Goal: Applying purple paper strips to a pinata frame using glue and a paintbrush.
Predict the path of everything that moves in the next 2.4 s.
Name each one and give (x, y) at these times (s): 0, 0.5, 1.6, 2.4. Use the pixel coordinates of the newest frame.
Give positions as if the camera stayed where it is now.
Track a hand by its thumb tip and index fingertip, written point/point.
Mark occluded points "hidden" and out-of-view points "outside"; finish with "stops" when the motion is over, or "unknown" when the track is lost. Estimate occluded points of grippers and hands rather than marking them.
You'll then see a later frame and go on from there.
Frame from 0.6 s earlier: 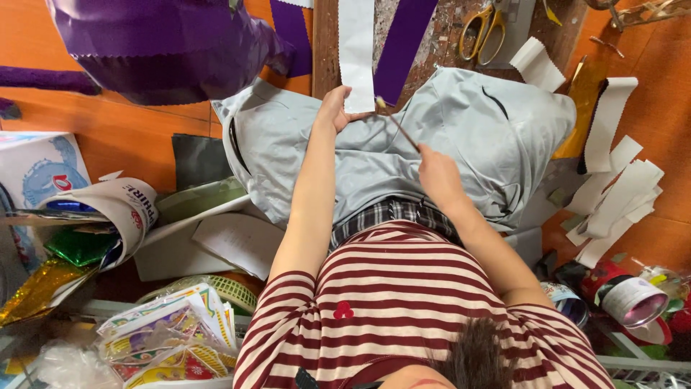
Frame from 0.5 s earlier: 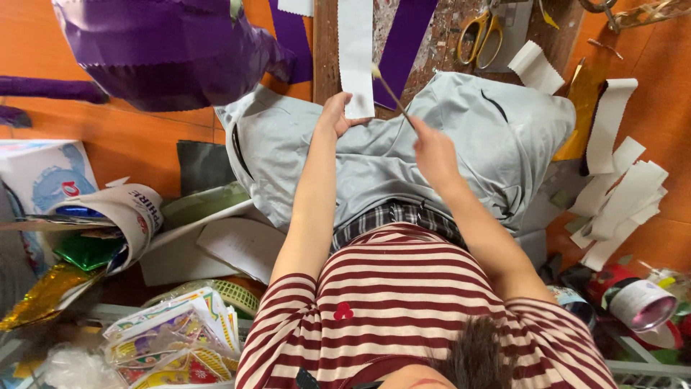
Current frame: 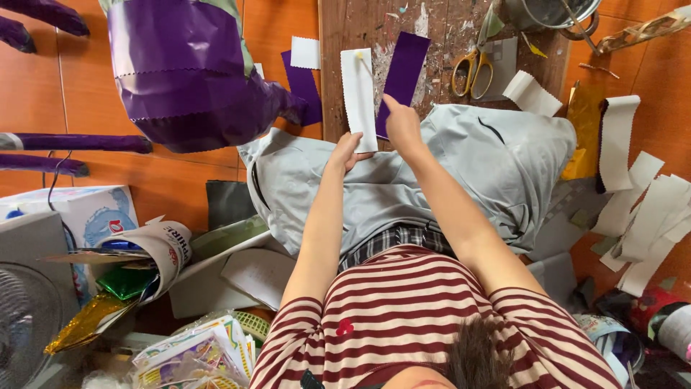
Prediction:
purple paper strip with white backing: (358, 99) (363, 100) (253, 55) outside
wooden glue brush: (374, 79) (376, 65) (560, 15) (560, 15)
left hand: (362, 131)/(368, 129) (355, 146)/(364, 135) (205, 78)/(184, 74) outside
right hand: (393, 113)/(384, 93) (386, 96)/(384, 82) (314, 26)/(302, 23) outside

